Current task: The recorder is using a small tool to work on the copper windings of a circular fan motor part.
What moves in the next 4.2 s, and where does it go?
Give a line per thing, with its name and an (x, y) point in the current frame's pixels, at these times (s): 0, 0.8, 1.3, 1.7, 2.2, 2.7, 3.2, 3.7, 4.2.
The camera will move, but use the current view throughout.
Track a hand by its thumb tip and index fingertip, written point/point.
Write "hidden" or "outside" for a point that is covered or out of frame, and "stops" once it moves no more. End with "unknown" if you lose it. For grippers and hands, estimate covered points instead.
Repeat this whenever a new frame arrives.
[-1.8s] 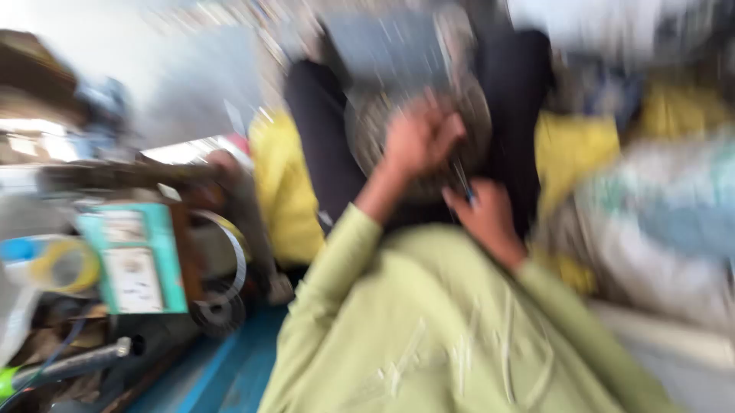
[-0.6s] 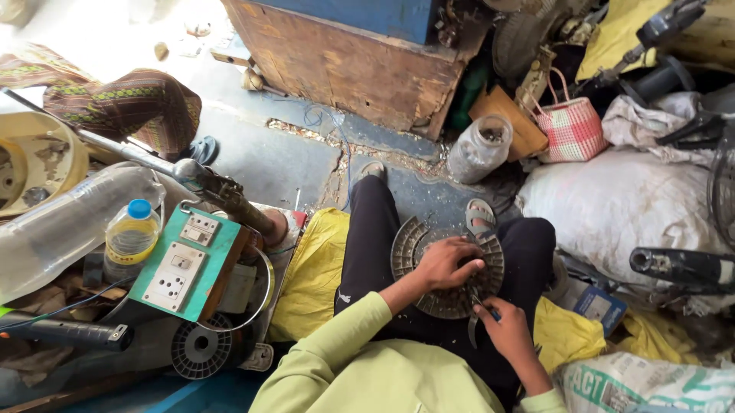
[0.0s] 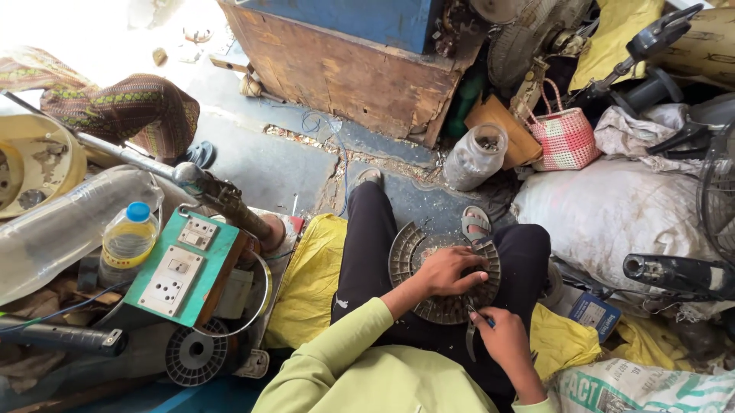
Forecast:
round fan motor part: (444, 272) (445, 268) (448, 273) (467, 269) (470, 268) (471, 267) (468, 267) stops
blue-handled cutting pliers: (474, 318) (474, 323) (473, 323) (476, 334) (489, 331) (486, 328) (483, 336) stops
left hand: (484, 278)/(486, 264) (486, 279)/(484, 259) (488, 281)/(485, 262) (499, 282)/(504, 270) (500, 274)/(501, 262) (501, 278)/(502, 263) stops
right hand: (472, 313)/(478, 315) (467, 333)/(455, 329) (458, 328)/(460, 340) (456, 324)/(474, 350) (481, 333)/(492, 345) (487, 336)/(477, 331) (484, 344)/(478, 339) (489, 350)/(475, 343) (492, 343)/(479, 347)

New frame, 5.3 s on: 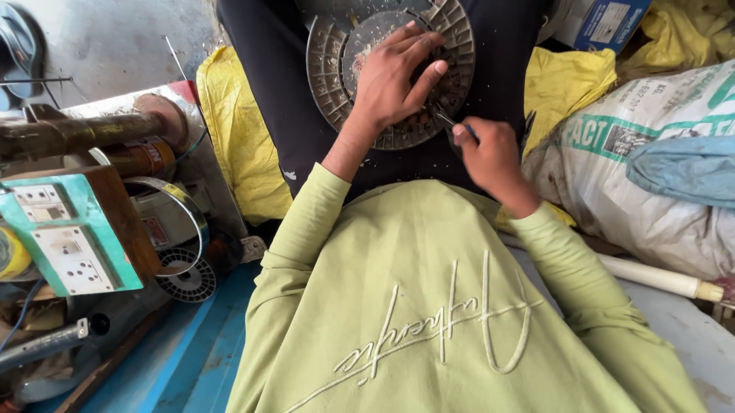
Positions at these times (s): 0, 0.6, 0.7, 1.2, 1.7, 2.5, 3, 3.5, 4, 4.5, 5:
round fan motor part: (390, 69) (392, 67) (393, 63) (408, 63) (404, 63) (392, 67) (389, 69) (394, 71) (392, 73) stops
blue-handled cutting pliers: (450, 124) (438, 130) (440, 132) (438, 139) (457, 120) (452, 128) (434, 131) (445, 131) (446, 128) (462, 132) (457, 130)
left hand: (444, 65)/(438, 37) (441, 68)/(439, 38) (438, 66)/(440, 38) (438, 67)/(442, 32) (443, 64)/(441, 31) (438, 62)/(434, 31) (433, 64)/(425, 32) (430, 61)/(429, 32) (424, 54)/(424, 30) (416, 47)/(412, 21) (442, 44)/outside
right hand: (453, 125)/(462, 139) (449, 131)/(442, 147) (441, 135)/(434, 141) (430, 142)/(442, 170) (457, 128)/(480, 135) (455, 141)/(454, 133) (453, 136)/(437, 141) (445, 142)/(440, 124) (456, 145)/(451, 114) (475, 144)/(462, 131) (463, 140)/(459, 126)

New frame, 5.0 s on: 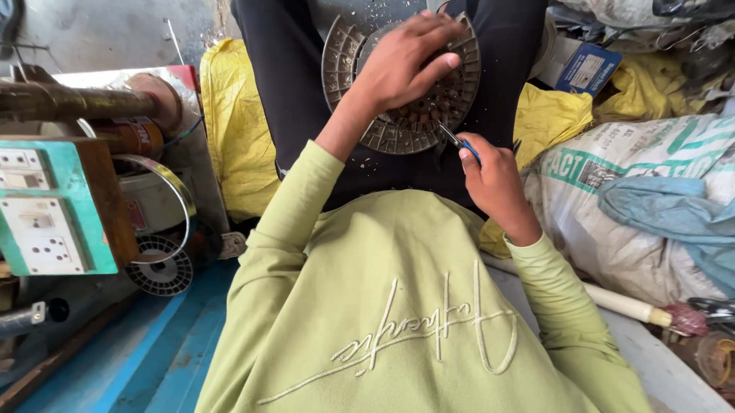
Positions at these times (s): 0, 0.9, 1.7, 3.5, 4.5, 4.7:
blue-handled cutting pliers: (456, 140) (442, 128) (463, 135) (445, 147) (442, 144) (439, 139)
left hand: (455, 55)/(457, 16) (452, 63)/(456, 35) (462, 70)/(460, 34) unknown
right hand: (461, 149)/(458, 136) (452, 133)/(449, 122) (455, 164)/(439, 146) (424, 152)/(453, 162) (440, 136)/(447, 148) (435, 143)/(443, 146)

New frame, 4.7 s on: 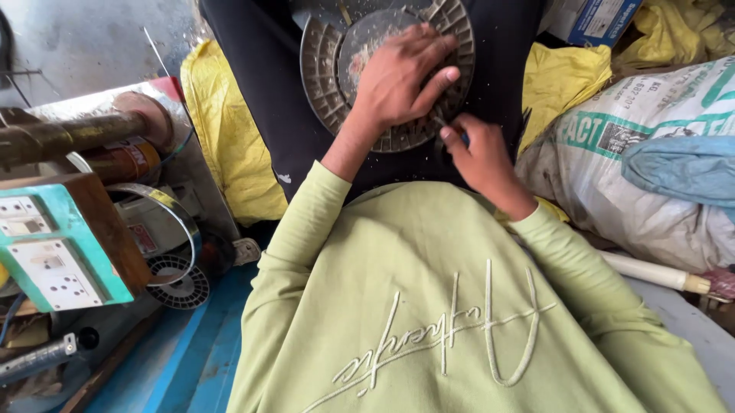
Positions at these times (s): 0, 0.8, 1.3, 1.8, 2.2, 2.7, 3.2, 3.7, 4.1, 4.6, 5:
left hand: (454, 71)/(452, 34) (458, 68)/(456, 33) (453, 50)/(450, 22) (453, 58)/(446, 27) (449, 55)/(442, 22) (440, 53)/(439, 26) (443, 58)/(437, 27) (442, 57)/(437, 26) (439, 60)/(434, 27) (442, 63)/(438, 35) (442, 64)/(437, 36)
right hand: (441, 131)/(450, 132) (407, 145)/(432, 154) (418, 132)/(443, 145) (452, 135)/(450, 141) (446, 139)/(452, 143) (459, 134)/(464, 155) (460, 128)/(469, 144) (450, 128)/(461, 144) (449, 121)/(463, 136) (436, 140)/(436, 145) (421, 146)/(440, 158)

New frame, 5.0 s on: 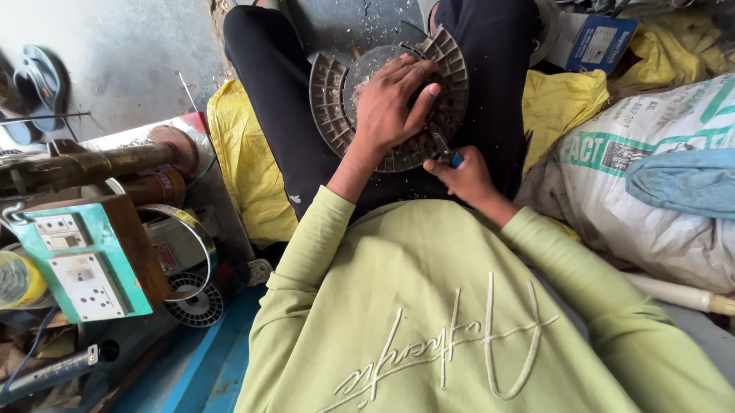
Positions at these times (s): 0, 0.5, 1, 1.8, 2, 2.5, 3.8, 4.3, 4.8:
round fan motor part: (389, 98) (391, 99) (384, 102) (389, 101) (392, 97) (392, 97) (376, 84) (379, 77) (375, 76)
blue-handled cutting pliers: (446, 151) (455, 142) (438, 134) (431, 141) (434, 140) (454, 160) hidden hidden (479, 60)
left hand: (437, 86)/(432, 63) (435, 82)/(430, 58) (430, 81)/(427, 56) (421, 79)/(423, 60) (420, 77)/(421, 56) (421, 76)/(421, 57) (419, 52)/(417, 30) (417, 43)/(415, 22) (413, 43)/(410, 18)
right hand: (425, 164)/(443, 177) (449, 145)/(457, 157) (449, 154)/(452, 135) (434, 168)/(443, 139) (444, 168)/(447, 140) (457, 170)/(451, 154) unknown

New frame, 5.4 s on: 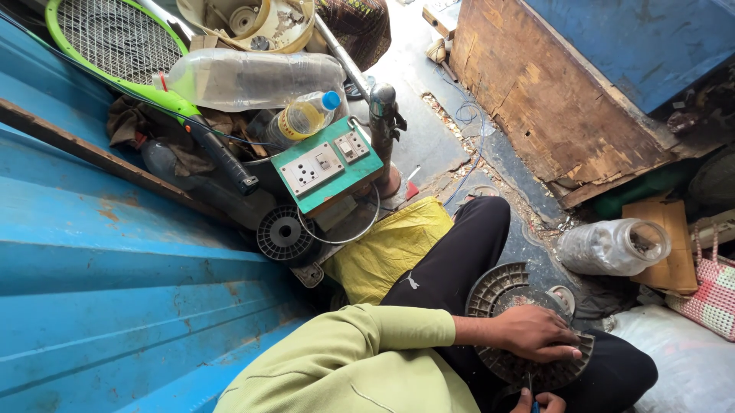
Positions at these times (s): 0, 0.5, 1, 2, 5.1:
round fan motor part: (529, 327) (529, 325) (526, 325) (518, 332) (515, 317)
blue-handled cutting pliers: (532, 392) (530, 393) (529, 393) (516, 395) hidden

